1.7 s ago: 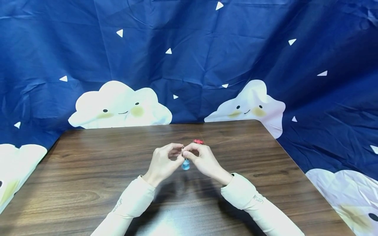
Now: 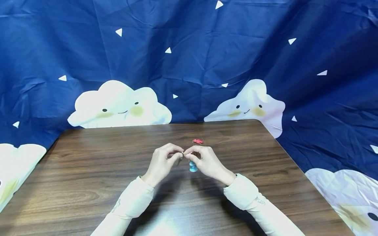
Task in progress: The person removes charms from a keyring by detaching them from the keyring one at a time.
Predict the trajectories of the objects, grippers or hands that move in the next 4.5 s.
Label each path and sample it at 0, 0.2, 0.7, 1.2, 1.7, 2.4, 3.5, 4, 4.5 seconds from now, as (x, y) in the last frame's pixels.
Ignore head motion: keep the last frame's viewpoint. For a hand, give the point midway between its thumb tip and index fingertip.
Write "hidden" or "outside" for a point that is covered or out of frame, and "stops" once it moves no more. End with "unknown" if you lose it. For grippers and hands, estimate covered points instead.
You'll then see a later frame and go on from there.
blue charm with gold clasp: (193, 167) (193, 168) (192, 165) (187, 168) (185, 166) (187, 167) (194, 168) (195, 166) (192, 165)

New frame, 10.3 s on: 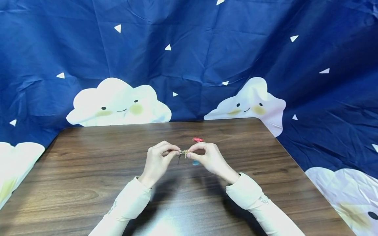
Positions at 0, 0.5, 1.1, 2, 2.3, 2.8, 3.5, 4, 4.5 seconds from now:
blue charm with gold clasp: (196, 161) (195, 161) (195, 161) (196, 161) (195, 161) (195, 160) (197, 155) (203, 148) hidden
keyring with metal key: (180, 155) (180, 154) (180, 154) (181, 154) (181, 153) (180, 153) (172, 149) (171, 153) hidden
left hand: (184, 150) (184, 150) (184, 148) (183, 148) (183, 147) (182, 147) (175, 141) (175, 144) unknown
right hand: (191, 154) (190, 153) (191, 153) (191, 152) (191, 152) (191, 152) (197, 148) (207, 141) unknown

